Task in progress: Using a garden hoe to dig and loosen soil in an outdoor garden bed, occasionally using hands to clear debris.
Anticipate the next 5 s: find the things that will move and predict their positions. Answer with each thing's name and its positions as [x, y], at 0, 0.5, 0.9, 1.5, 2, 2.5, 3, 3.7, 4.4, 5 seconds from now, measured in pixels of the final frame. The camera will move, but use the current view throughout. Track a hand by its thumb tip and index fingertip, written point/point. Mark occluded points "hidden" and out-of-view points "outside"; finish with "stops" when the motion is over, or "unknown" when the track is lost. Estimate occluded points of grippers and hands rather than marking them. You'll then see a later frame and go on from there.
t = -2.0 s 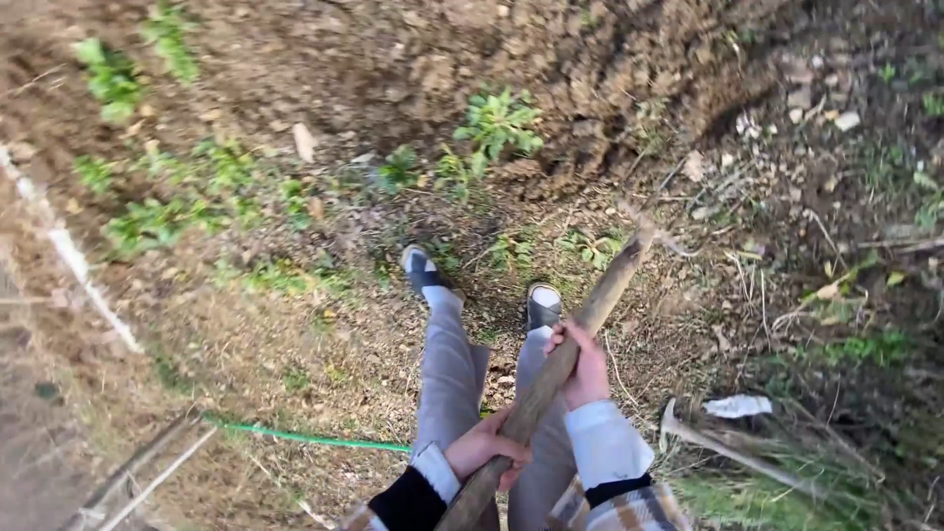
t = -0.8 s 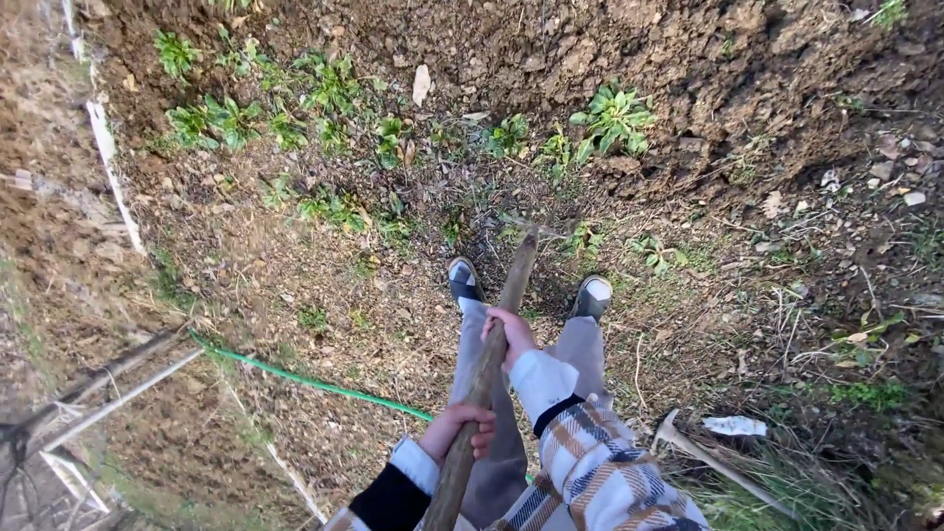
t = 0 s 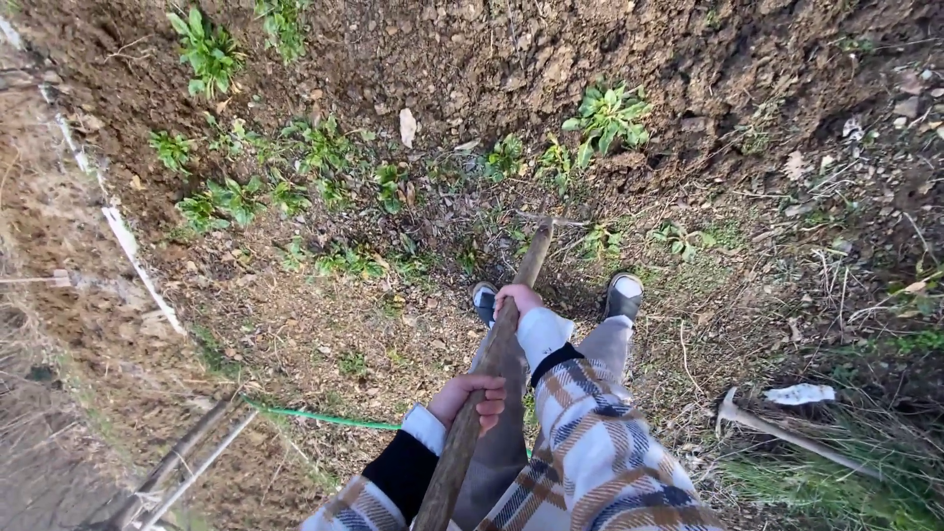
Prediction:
wooden-handled garden fork: [525, 279] [524, 257] [523, 246] [522, 272] [527, 298] [536, 292] [538, 304] [562, 326] [525, 302] [540, 296]
left hand: [504, 383]/[489, 390] [498, 359]/[482, 365] [508, 340]/[489, 346] [507, 386]/[497, 380] [516, 418]/[508, 406] [528, 424]/[521, 412] [534, 434]/[524, 424] [506, 455]/[507, 434] [505, 472]/[493, 449] [542, 416]/[537, 396]
right hand: [496, 298]/[501, 305] [492, 278]/[494, 287] [501, 270]/[507, 272] [501, 294]/[507, 299] [505, 307]/[521, 303] [517, 303]/[523, 304] [517, 316]/[527, 312] [534, 338]/[542, 339] [500, 315]/[515, 308] [524, 275]/[526, 269]

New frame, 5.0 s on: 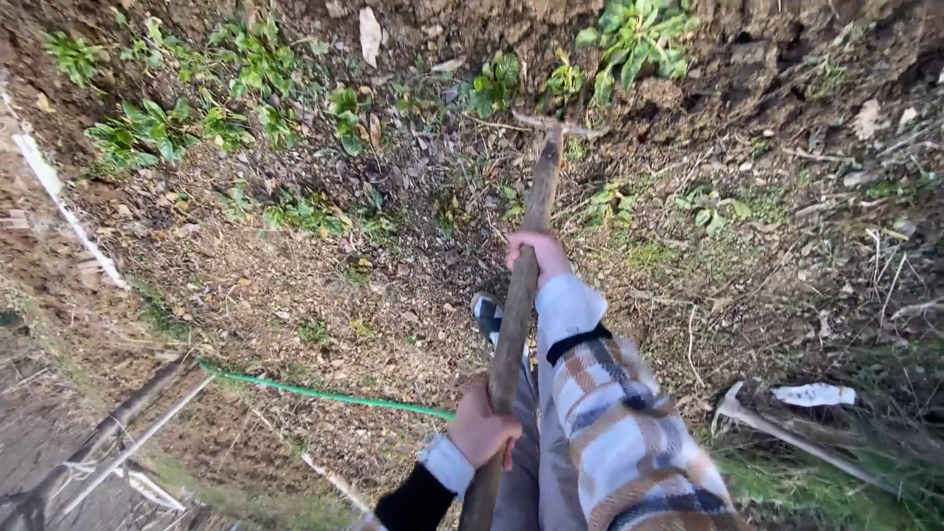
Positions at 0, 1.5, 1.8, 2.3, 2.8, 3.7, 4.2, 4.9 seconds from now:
wooden-handled garden fork: [525, 271] [359, 309] [332, 289] [269, 256] [259, 233] [290, 144] [283, 164] [362, 227]
left hand: [515, 434]/[511, 406] [355, 507]/[364, 479] [320, 470]/[296, 496] [196, 427]/[174, 435] [171, 401]/[149, 410] [184, 292]/[156, 298] [212, 320]/[181, 322] [311, 366]/[323, 357]
right hand: [506, 241]/[509, 234] [337, 321]/[346, 326] [317, 300]/[325, 308] [276, 267]/[272, 283] [268, 248]/[270, 258] [302, 186]/[303, 192] [290, 195]/[287, 197] [330, 234]/[338, 237]

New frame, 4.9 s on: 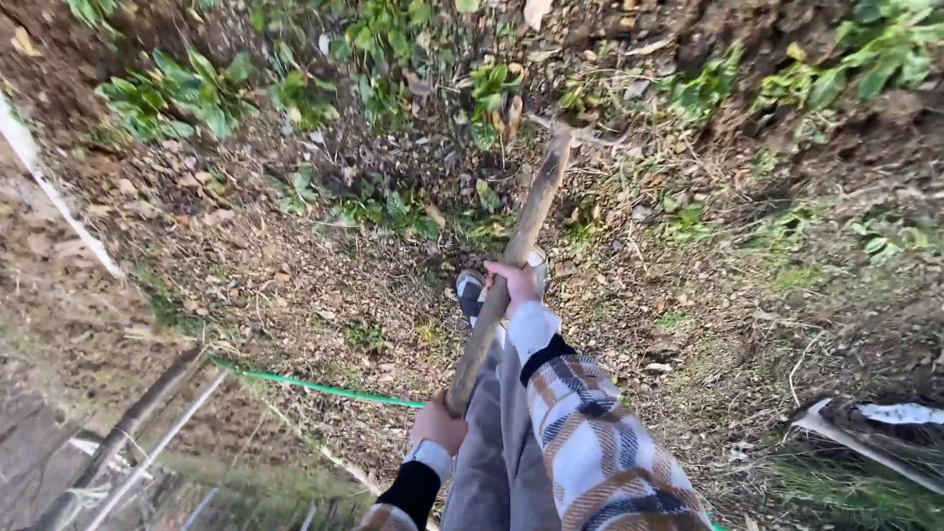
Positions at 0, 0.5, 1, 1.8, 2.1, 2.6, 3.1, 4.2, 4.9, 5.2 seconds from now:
wooden-handled garden fork: [516, 254] [525, 258] [534, 212] [539, 320] [474, 335] [494, 224] [511, 210] [576, 235] [520, 317] [524, 367]
left hand: [454, 424]/[459, 408] [483, 414]/[467, 403] [481, 419]/[466, 392] outside outside [456, 509]/[442, 492] [470, 516]/[467, 462] [519, 463]/[520, 428] outside outside
right hand: [483, 265]/[492, 268] [493, 273]/[502, 270] [500, 235]/[539, 221] [491, 336]/[519, 323] [427, 357]/[453, 349] [463, 247]/[495, 236] [468, 247]/[489, 215] [563, 161]/[603, 121] [478, 342]/[493, 343] [488, 382]/[498, 383]

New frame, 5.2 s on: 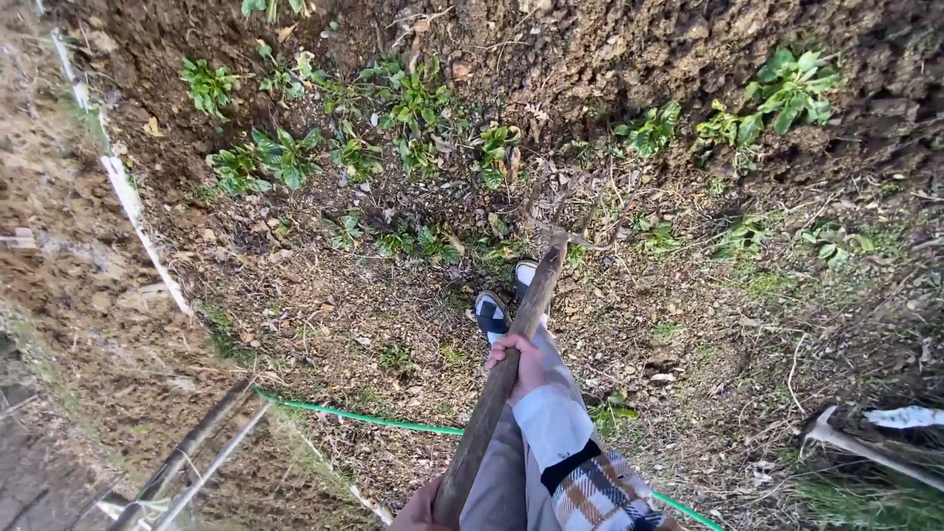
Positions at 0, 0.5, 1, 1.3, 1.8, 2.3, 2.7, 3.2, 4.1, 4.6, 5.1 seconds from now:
wooden-handled garden fork: [524, 324] [565, 290] [596, 246] [581, 233] [542, 281] [517, 296] [515, 284] [512, 312] [567, 339] [588, 350] [634, 308]
left hand: [460, 529]/[475, 476] [536, 492]/[513, 495] [580, 417]/[555, 428] [553, 386]/[527, 394] [511, 443]/[502, 426] [455, 458]/[438, 451] [438, 457]/[455, 443] [419, 510]/[436, 492] outside/[487, 514] [530, 518]/[537, 504] [608, 448]/[592, 437]
right hand: [498, 341]/[506, 342] [525, 303]/[537, 306] [545, 262]/[551, 259] [539, 245]/[544, 243] [518, 290]/[526, 293] [495, 308]/[500, 310] [488, 298]/[516, 292] [481, 326]/[506, 322] [535, 345]/[562, 344] [570, 325]/[567, 327] [604, 276]/[590, 266]

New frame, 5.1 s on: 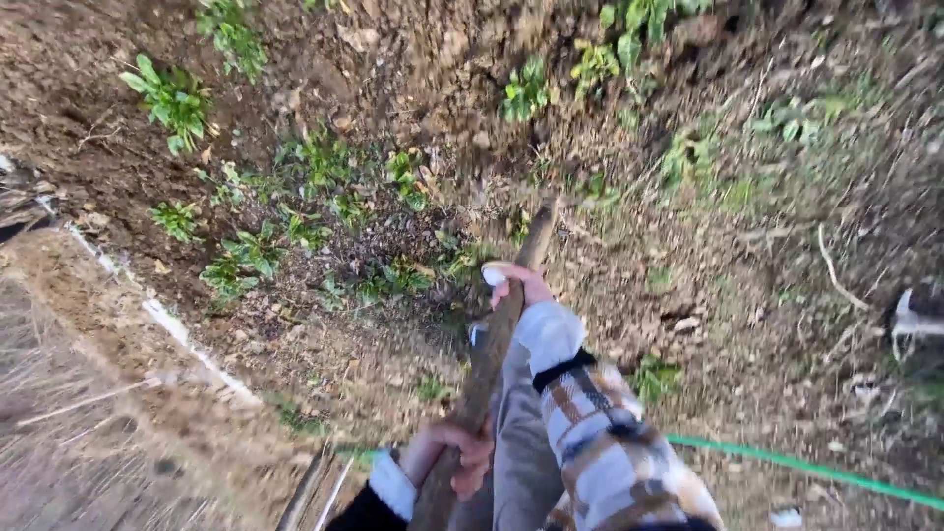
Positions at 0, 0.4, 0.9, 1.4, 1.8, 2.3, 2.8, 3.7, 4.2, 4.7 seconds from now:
wooden-handled garden fork: [513, 295] [502, 269] [492, 283] [537, 309] [548, 340] [583, 329] [607, 302] [639, 418] [714, 379] [786, 279]
left hand: [485, 450]/[475, 442] [458, 440]/[459, 421] [450, 424]/[455, 408] [482, 483]/[470, 473] [482, 526]/[477, 505] [545, 483]/[549, 476] [574, 473]/[547, 467] outside [666, 478]/[654, 479] [754, 356]/[743, 365]
right hand: [495, 270]/[487, 264] [485, 268]/[498, 268] [473, 293]/[476, 291] [509, 326]/[547, 320] [518, 344]/[543, 335] [565, 278]/[575, 278] [569, 272]/[573, 270] [619, 334]/[626, 322] [692, 308]/[700, 312] [755, 264]/[749, 269]

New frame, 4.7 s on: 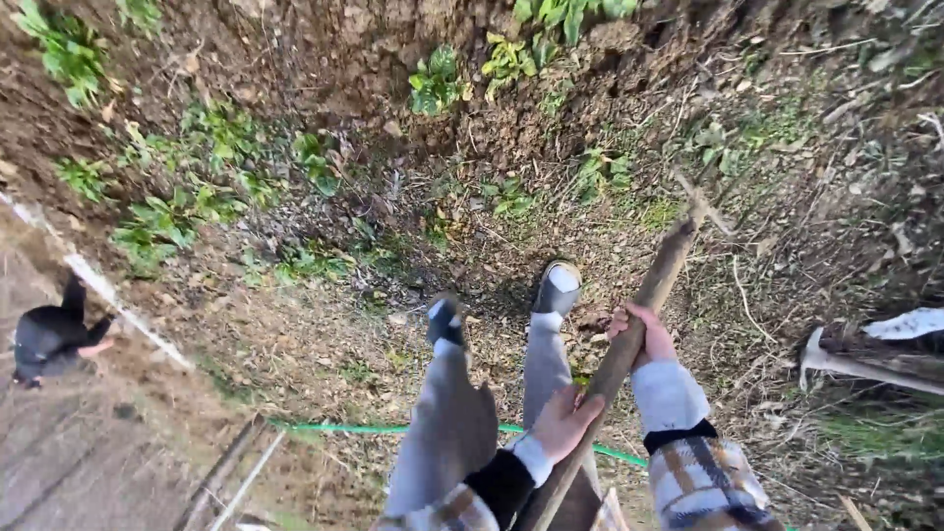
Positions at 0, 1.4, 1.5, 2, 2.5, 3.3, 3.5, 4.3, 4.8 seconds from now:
wooden-handled garden fork: [634, 327] [601, 280] stops
left hand: [603, 397]/[600, 401] [524, 229]/[521, 225] [526, 228]/[523, 225] [532, 224]/[529, 223] [533, 226]/[530, 223] [530, 225]/[527, 221] [531, 225]/[528, 221] [521, 222]/[518, 219] [521, 218]/[518, 214]
right hand: [624, 303]/[624, 305] [542, 109]/[551, 123] [543, 127]/[553, 139] [558, 124]/[546, 100] [549, 90]/[543, 66] [593, 119]/[587, 111] [555, 110]/[549, 111] [555, 77]/[565, 76] [564, 88]/[566, 103]

